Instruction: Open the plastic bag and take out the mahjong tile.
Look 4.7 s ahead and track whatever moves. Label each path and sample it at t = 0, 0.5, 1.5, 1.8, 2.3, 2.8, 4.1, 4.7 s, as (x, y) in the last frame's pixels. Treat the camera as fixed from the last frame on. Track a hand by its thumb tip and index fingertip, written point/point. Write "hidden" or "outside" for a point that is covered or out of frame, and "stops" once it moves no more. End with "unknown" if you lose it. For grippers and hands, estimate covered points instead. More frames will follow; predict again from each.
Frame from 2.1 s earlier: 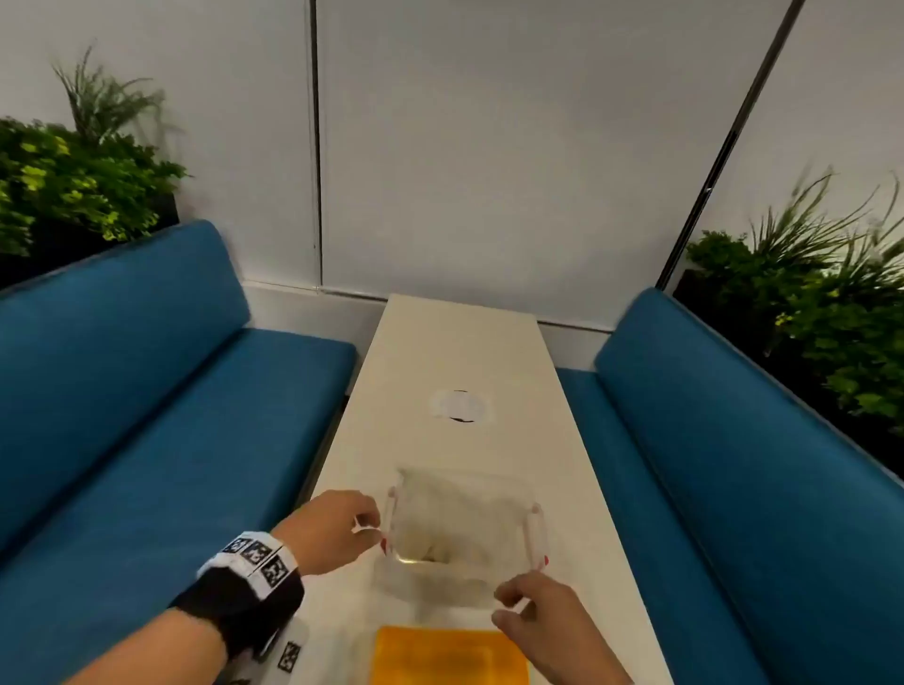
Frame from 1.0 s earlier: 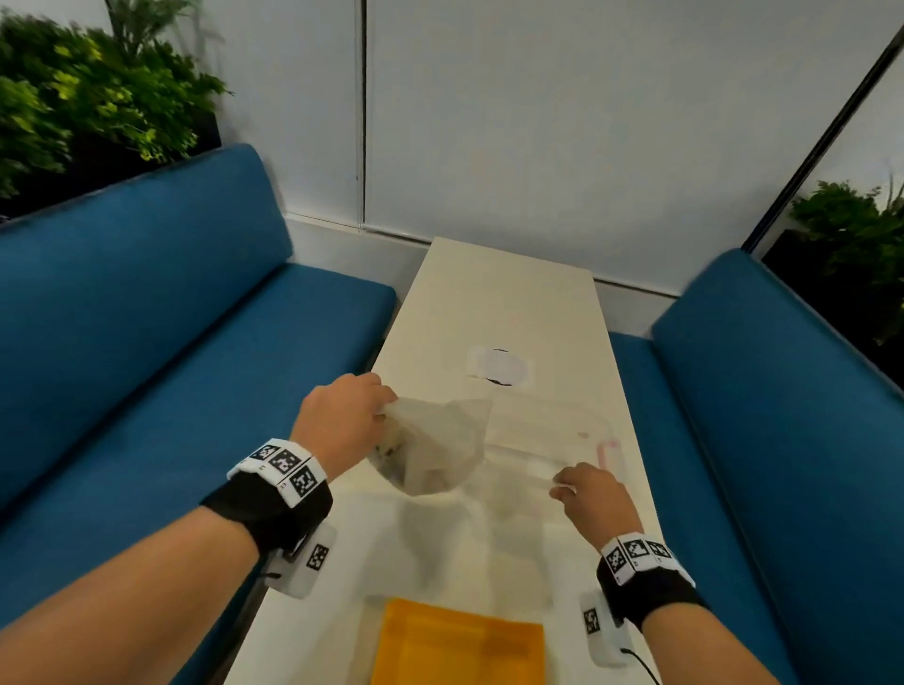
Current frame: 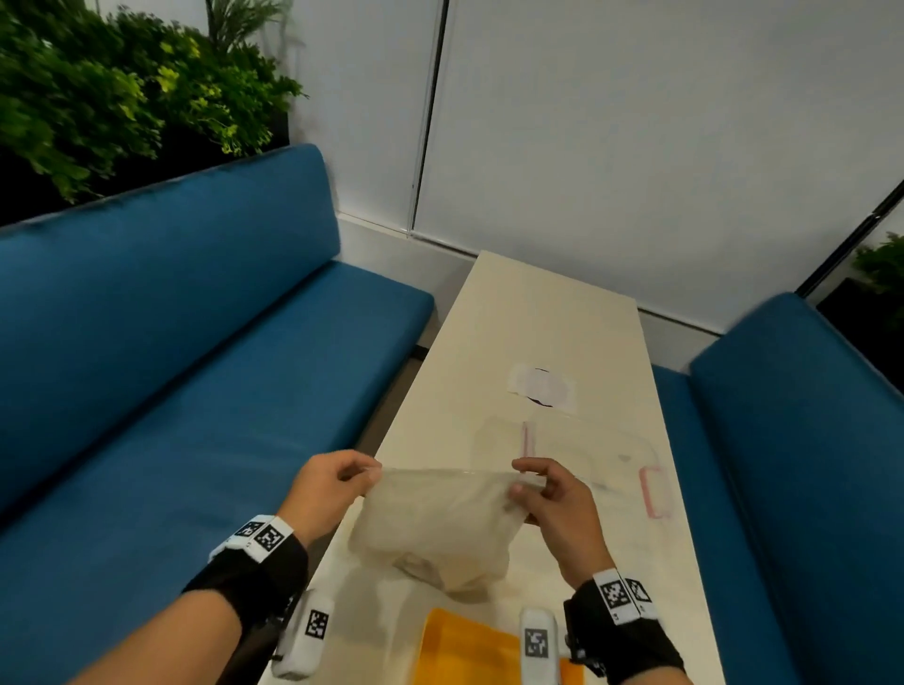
translucent plastic bag of sachets: (441, 525) (429, 514) (437, 546) (428, 561) (432, 483) (426, 545) (410, 536) (411, 521)
left hand: (377, 474)/(382, 468) (356, 441)/(364, 442) (347, 479)/(357, 476) (368, 483)/(362, 479) (387, 365)/(380, 379) (364, 552)/(380, 552) (385, 528)/(378, 520) (415, 526)/(436, 523)
right hand: (514, 491)/(513, 470) (518, 464)/(518, 457) (552, 532)/(550, 538) (510, 532)/(523, 530) (545, 439)/(524, 428) (509, 593)/(488, 586) (443, 509)/(466, 527) (467, 499)/(462, 503)

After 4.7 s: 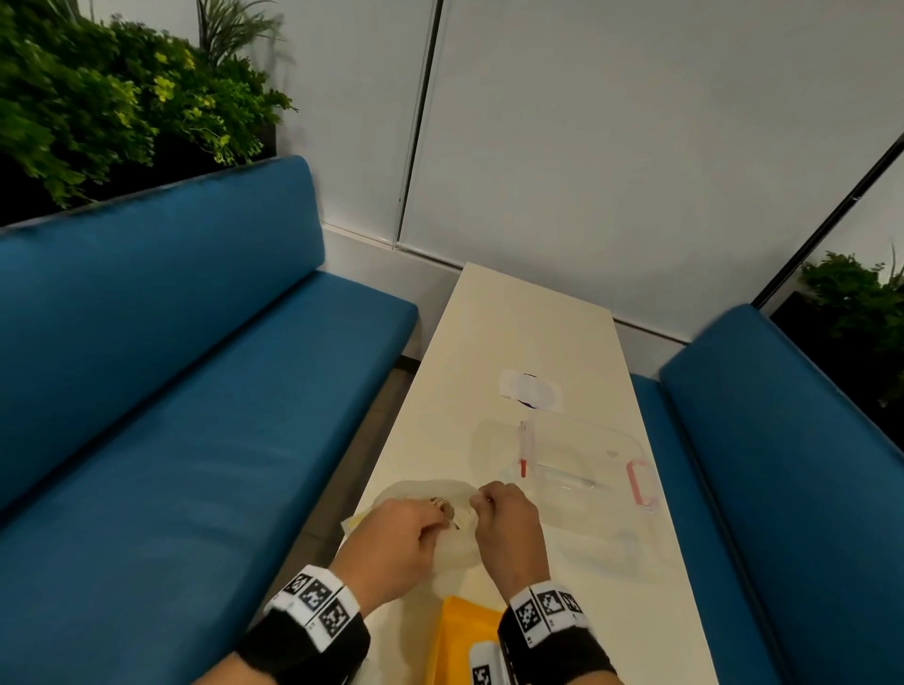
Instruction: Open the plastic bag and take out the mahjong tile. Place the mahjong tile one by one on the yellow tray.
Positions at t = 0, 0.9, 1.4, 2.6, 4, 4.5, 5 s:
translucent plastic bag of sachets: (431, 513) (441, 479) (438, 478) (431, 494) (433, 528) stops
bunch of white and yellow sachets: hidden hidden hidden hidden (438, 551) (429, 572) (408, 567)
left hand: (438, 516)/(456, 513) (432, 543)/(456, 511) (451, 517)/(446, 516) (470, 518)/(455, 524) (439, 534)/(444, 510) (435, 542)/(441, 521) (411, 542)/(411, 521)
right hand: (482, 491)/(475, 495) (487, 507)/(474, 493) (487, 519)/(474, 506) (496, 518)/(489, 503) (471, 530)/(451, 556) (449, 563)/(457, 565) (444, 578)/(449, 567)

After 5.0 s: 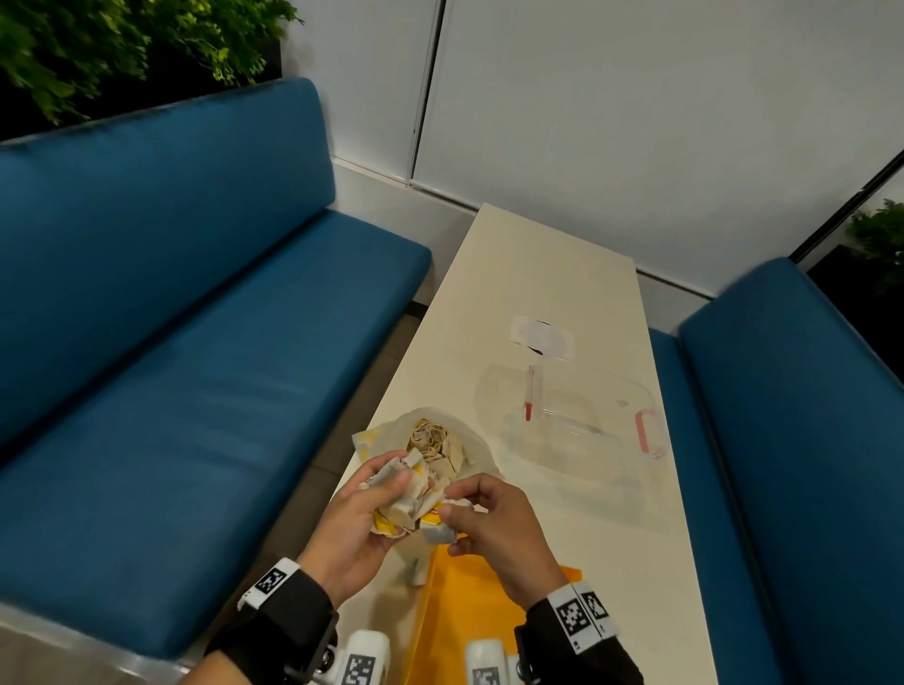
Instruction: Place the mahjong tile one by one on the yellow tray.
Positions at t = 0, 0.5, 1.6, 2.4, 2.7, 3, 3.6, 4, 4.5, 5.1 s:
bunch of white and yellow sachets: (405, 497) (397, 517) (383, 531) (402, 606) (412, 619) (418, 634) (418, 640) stops
white sachet with yellow tag: (441, 524) (448, 517) (460, 523) (491, 556) (484, 560) (472, 555) (452, 577) (447, 567) hidden hidden
left hand: (408, 473)/(410, 454) (412, 492)/(413, 479) (401, 509)/(407, 499) (429, 607)/(430, 591) (441, 611)/(442, 604) (445, 628)/(445, 617) (441, 621)/(442, 614) stops
right hand: (440, 509)/(445, 499) (455, 514)/(450, 486) (461, 513)/(464, 510) (503, 550)/(498, 546) (511, 554)/(487, 542) (489, 552)/(481, 554) (479, 565)/(455, 564) (472, 555)/(459, 552) (453, 541)/(448, 538) (445, 537)/(452, 535)

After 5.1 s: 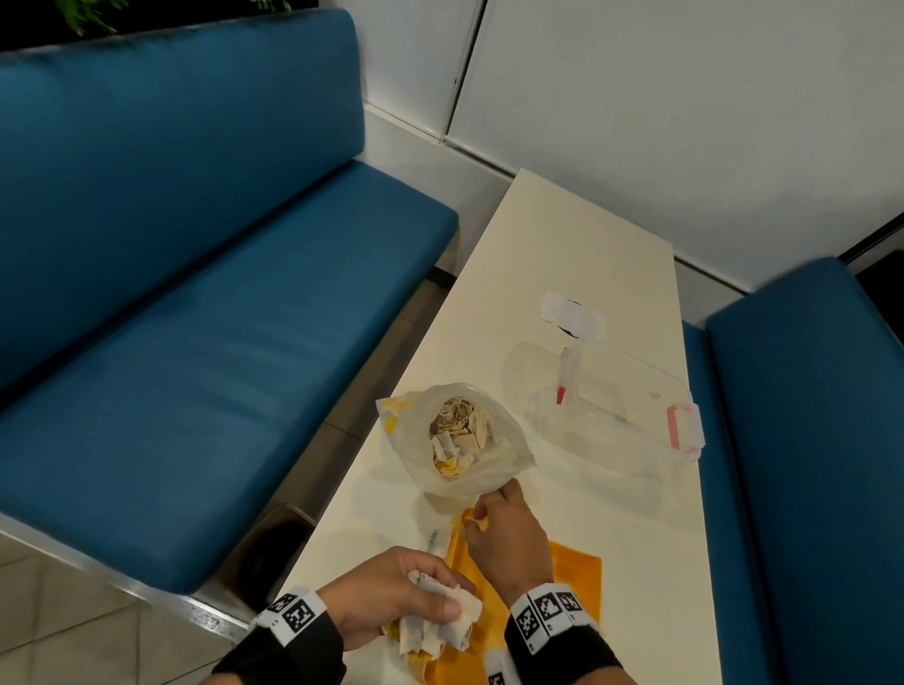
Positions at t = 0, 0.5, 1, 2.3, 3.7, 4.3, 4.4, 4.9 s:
bunch of white and yellow sachets: (438, 619) (437, 621) (436, 620) (438, 619) (437, 609) (433, 577) stops
white sachet with yellow tag: (438, 541) (439, 543) (443, 542) (472, 553) stops
white sachet with yellow tag: hidden hidden hidden hidden hidden (484, 570) (493, 567) (511, 554)
left hand: (462, 600)/(464, 590) (460, 609)/(463, 597) (464, 608)/(467, 597) (464, 603)/(462, 590) (465, 598)/(461, 582) (473, 558)/(469, 552) (466, 558)/(468, 551) (462, 563)/(464, 556)
right hand: (469, 515)/(475, 513) (450, 570)/(434, 533) (466, 538)/(446, 534) (486, 551)/(473, 543) (469, 516)/(487, 555) (487, 547)/(503, 565) (498, 546)/(514, 562) (517, 553)/(509, 534)

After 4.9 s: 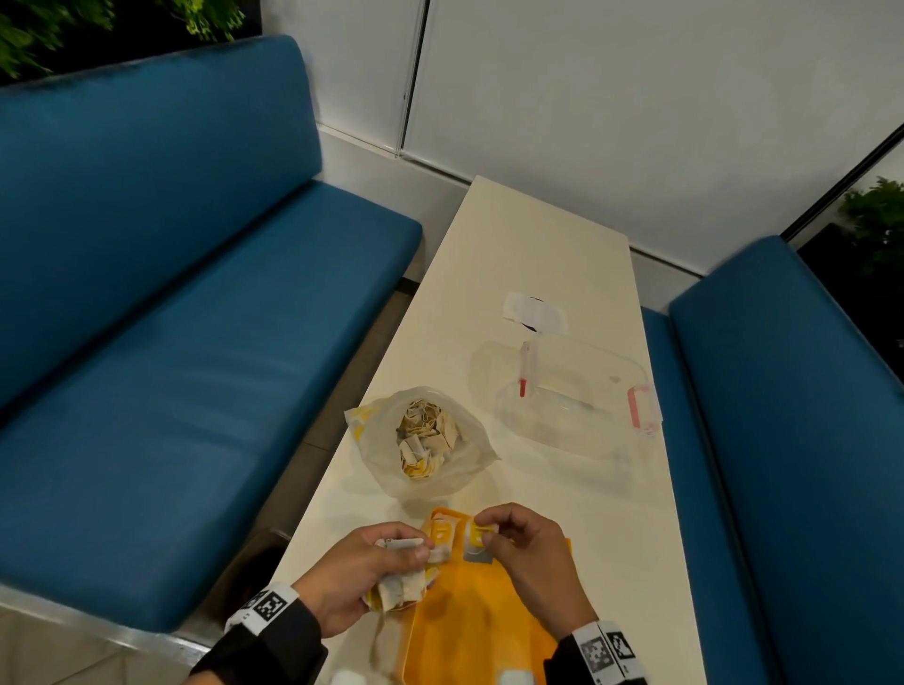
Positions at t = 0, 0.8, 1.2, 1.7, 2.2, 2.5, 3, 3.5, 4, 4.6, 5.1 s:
bunch of white and yellow sachets: (400, 578) (402, 602) (404, 602) (404, 599) (405, 578) (410, 574) (401, 562) (407, 567) (398, 555) (402, 571) (406, 574)
white sachet with yellow tag: (479, 542) (447, 569) (445, 559) (440, 555) hidden hidden hidden hidden (439, 551) stops
white sachet with yellow tag: hidden hidden hidden hidden hidden (445, 545) (454, 536) (447, 549) (468, 537) (444, 564) (440, 556)
left hand: (431, 557)/(435, 550) (432, 582)/(435, 576) (433, 582)/(436, 576) (433, 580)/(435, 574) (422, 537)/(437, 544) (433, 534)/(447, 532) (432, 536)/(438, 531) (440, 552)/(438, 548) (432, 538)/(431, 532) (439, 553)/(435, 549) (440, 561)/(437, 554)
right hand: (486, 541)/(475, 524) (459, 574)/(463, 568) (452, 555)/(451, 555) (442, 541)/(451, 551) (453, 554)/(449, 526) (444, 552)/(440, 531) (460, 557)/(464, 534) (456, 561)/(447, 527) (468, 546)/(474, 543) (448, 580)/(452, 570) (438, 554)/(449, 554)

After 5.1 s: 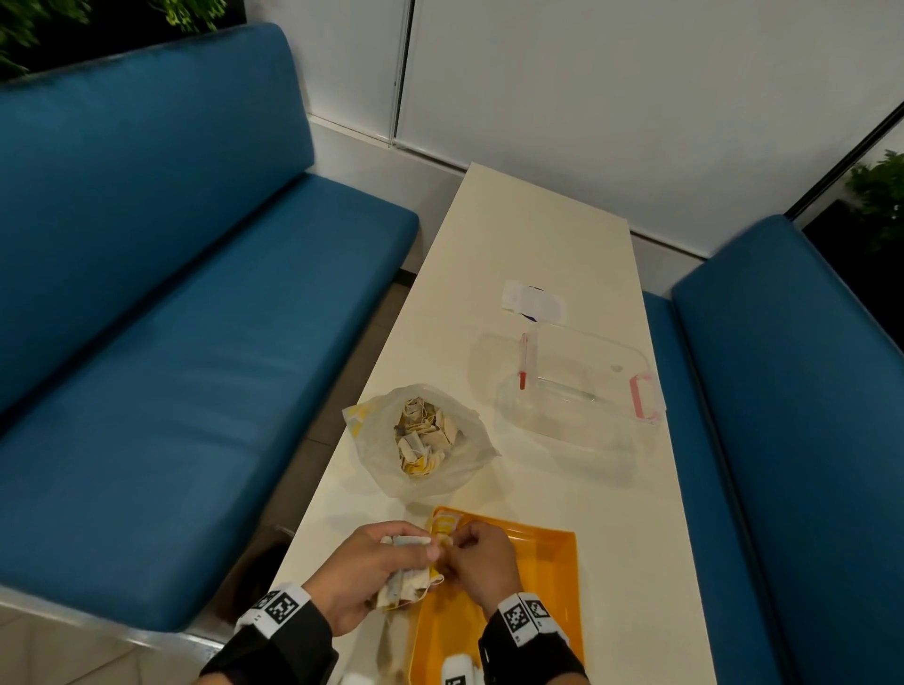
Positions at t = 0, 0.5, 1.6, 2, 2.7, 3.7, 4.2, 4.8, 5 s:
bunch of white and yellow sachets: (407, 575) (404, 557) (402, 563) (395, 558) (392, 560) (403, 554) (395, 578) stops
white sachet with yellow tag: hidden hidden (441, 552) (449, 543) (471, 532) (465, 545) (442, 586) (435, 578) hidden
left hand: (441, 561)/(438, 553) (418, 516)/(433, 526) (430, 527)/(437, 534) (422, 522)/(436, 531) (422, 543)/(429, 516) (437, 533)/(437, 528) (427, 565)/(427, 544) (429, 581)/(427, 553) (428, 584)/(425, 556)
right hand: (440, 551)/(451, 551) (446, 559)/(441, 542) (448, 550)/(452, 539) (467, 555)/(458, 534) (485, 536)/(475, 509) (470, 546)/(479, 546) (442, 585)/(453, 576) (444, 571)/(450, 560) (443, 576)/(452, 560)

